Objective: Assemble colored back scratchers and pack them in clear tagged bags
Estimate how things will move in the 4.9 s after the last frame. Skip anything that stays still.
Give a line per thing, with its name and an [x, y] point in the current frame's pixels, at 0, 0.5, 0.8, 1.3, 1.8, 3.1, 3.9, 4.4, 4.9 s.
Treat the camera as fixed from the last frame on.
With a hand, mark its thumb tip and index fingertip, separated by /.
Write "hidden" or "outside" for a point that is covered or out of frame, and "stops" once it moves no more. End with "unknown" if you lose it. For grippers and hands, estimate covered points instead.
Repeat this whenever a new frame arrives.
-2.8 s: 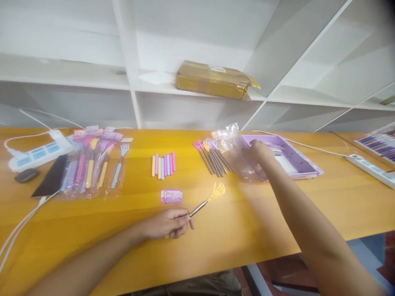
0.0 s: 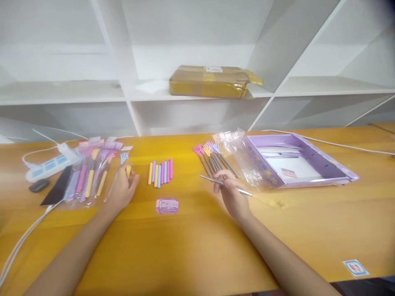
yellow-claw metal scratcher shaft: hidden [228, 155] [219, 162] [213, 160] [213, 164] stops
yellow handle grip: [128, 171] [148, 175] stops
blue-claw metal scratcher shaft: [123, 160] [123, 160] [123, 160] [123, 160] [125, 159] [177, 229] [175, 224] [177, 251] [174, 234]
blue handle grip: [116, 185] [116, 185] [116, 185] [116, 185] hidden [138, 275] [138, 263] [132, 270] [134, 268]
clear plastic bag: [117, 173] [117, 173] [117, 173] [117, 173] [121, 164] [156, 252] [158, 242] [160, 261] [150, 252]
pink paper tag: [127, 148] [127, 148] [127, 148] [127, 148] [127, 148] [189, 204] [190, 204] [177, 201] [169, 205]
left hand: [136, 175]/[133, 170] [146, 186]/[148, 173] [146, 186]/[151, 173] [148, 187]/[152, 172] [129, 177]/[131, 168] [182, 242]/[189, 216] [176, 246]/[188, 228] [171, 283]/[188, 272] [171, 256]/[179, 252]

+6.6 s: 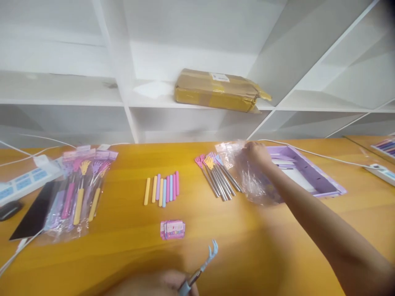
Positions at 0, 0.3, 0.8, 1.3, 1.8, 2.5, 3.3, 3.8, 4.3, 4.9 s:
blue-claw metal scratcher shaft: [205, 263] [200, 249] [201, 246] [215, 267] outside outside [223, 168] [223, 171] [228, 175] [228, 175]
blue handle grip: [185, 289] [185, 275] [185, 272] [188, 271] [196, 292] [93, 213] [147, 186] [147, 189] stops
clear plastic bag: [248, 171] [240, 170] [243, 171] [247, 172] stops
clear plastic bag: [70, 190] [70, 190] [70, 190] [70, 190] [70, 190] [70, 190] [70, 190] [70, 190] [70, 190] [69, 177]
left hand: outside [191, 292]/outside [191, 288]/[190, 289] [194, 283]/[189, 290] [185, 280]/[186, 291] [102, 216]/[95, 218] [145, 195]/[147, 187] [142, 196]/[145, 189] [112, 188]/[113, 181] [82, 179]/[71, 180]
right hand: [245, 147]/[245, 146] [240, 165]/[239, 160] [254, 182]/[253, 188] outside outside [295, 264]/[286, 277] [226, 174]/[223, 174] [230, 177]/[225, 177] [235, 186]/[230, 191] [225, 210]/[221, 218]

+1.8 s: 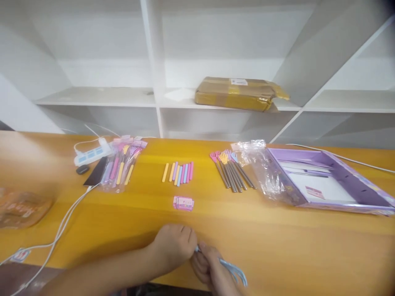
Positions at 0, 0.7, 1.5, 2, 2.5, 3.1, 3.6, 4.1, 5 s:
blue-claw metal scratcher shaft: [223, 264] [299, 257] [237, 163] [237, 165] [241, 169] stops
blue handle grip: [196, 248] [130, 175] [167, 167] stops
pink-claw metal scratcher shaft: [120, 149] [120, 149] [120, 149] [120, 149] hidden hidden hidden [193, 212] [196, 223]
pink handle grip: [115, 168] [115, 168] [115, 168] [115, 168] [115, 168] hidden hidden hidden [169, 253]
clear plastic bag: [117, 162] [117, 162] [117, 162] [117, 162] [117, 162] [117, 152] [122, 153] [187, 220] [186, 233]
pink paper tag: hidden hidden hidden hidden hidden hidden [122, 141] [207, 197] [206, 201]
left hand: [188, 235]/[188, 244] [136, 178]/[132, 179] [165, 172]/[167, 167] [163, 172]/[165, 168] [143, 162]/[144, 158] [124, 155]/[118, 155] [129, 166]/[129, 158] [193, 222]/[198, 199] [203, 228]/[203, 209]
right hand: [201, 241]/[208, 264] [282, 230]/[275, 245] [239, 168]/[236, 168] [242, 171]/[238, 170] [243, 174]/[238, 178] [231, 193]/[227, 200] [232, 191]/[229, 198] [208, 201]/[206, 195] [211, 200]/[211, 198]

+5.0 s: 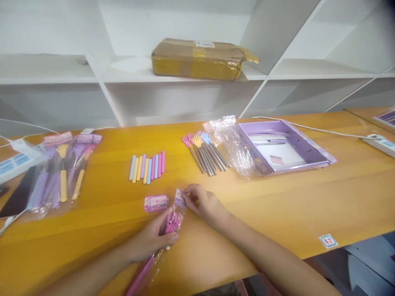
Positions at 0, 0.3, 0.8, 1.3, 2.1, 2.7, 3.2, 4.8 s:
pink-claw metal scratcher shaft: [172, 227] [170, 226] [170, 225] [167, 232] [167, 249] [169, 258] [162, 240] [186, 230]
pink handle grip: [141, 277] [138, 276] [137, 274] [132, 280] [123, 280] [122, 278] [128, 274] [170, 249]
clear plastic bag: [160, 245] [158, 245] [158, 243] [153, 251] [151, 262] [151, 267] [153, 254] hidden
pink paper tag: [181, 198] [181, 197] [184, 200] [189, 205] [204, 173] [159, 201] stops
left hand: [179, 234]/[180, 206] [179, 234]/[181, 206] [179, 235]/[182, 206] [180, 245]/[189, 215] [171, 271]/[192, 235] [171, 283]/[192, 252] [167, 262]/[184, 242] [174, 258]/[173, 272]
right hand: [186, 196]/[185, 195] [185, 199]/[184, 197] [196, 190]/[190, 194] [194, 196]/[194, 202] [200, 175]/[201, 182] [156, 210]/[154, 193] [200, 188]/[180, 193] unknown

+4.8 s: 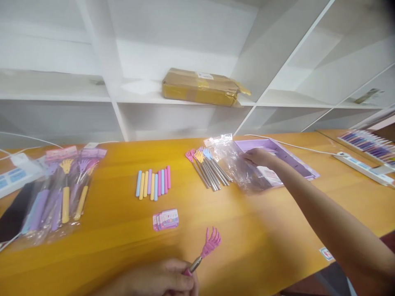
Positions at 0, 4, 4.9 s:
pink-claw metal scratcher shaft: [206, 249] hidden [292, 236]
left hand: [197, 283]/outside outside unknown

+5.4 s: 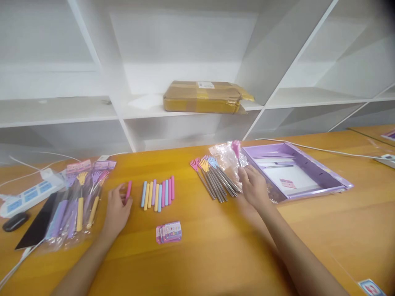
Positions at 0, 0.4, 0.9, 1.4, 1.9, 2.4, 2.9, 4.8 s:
pink-claw metal scratcher shaft: [239, 162] [226, 175] [224, 178] stops
pink handle grip: [128, 191] [142, 190] stops
bagged yellow back scratcher: [80, 202] [80, 202] [80, 202] [80, 201] [148, 260] [168, 285] [167, 280] outside
pink paper tag: [78, 167] [78, 167] [78, 167] [78, 167] [176, 213] [190, 223] [189, 227] [168, 235]
left hand: [129, 195]/[125, 185] [136, 197]/[136, 188] [126, 199]/[131, 191] [88, 194]/[77, 191] [142, 262]/[151, 252] [191, 253]/[192, 238] [191, 259]/[195, 255] outside
right hand: [239, 167]/[241, 181] [225, 175]/[223, 176] [230, 181]/[225, 180] [207, 218]/[204, 223] [204, 224]/[199, 206] [195, 230]/[195, 221] [195, 234]/[192, 227] [179, 215]/[182, 217]

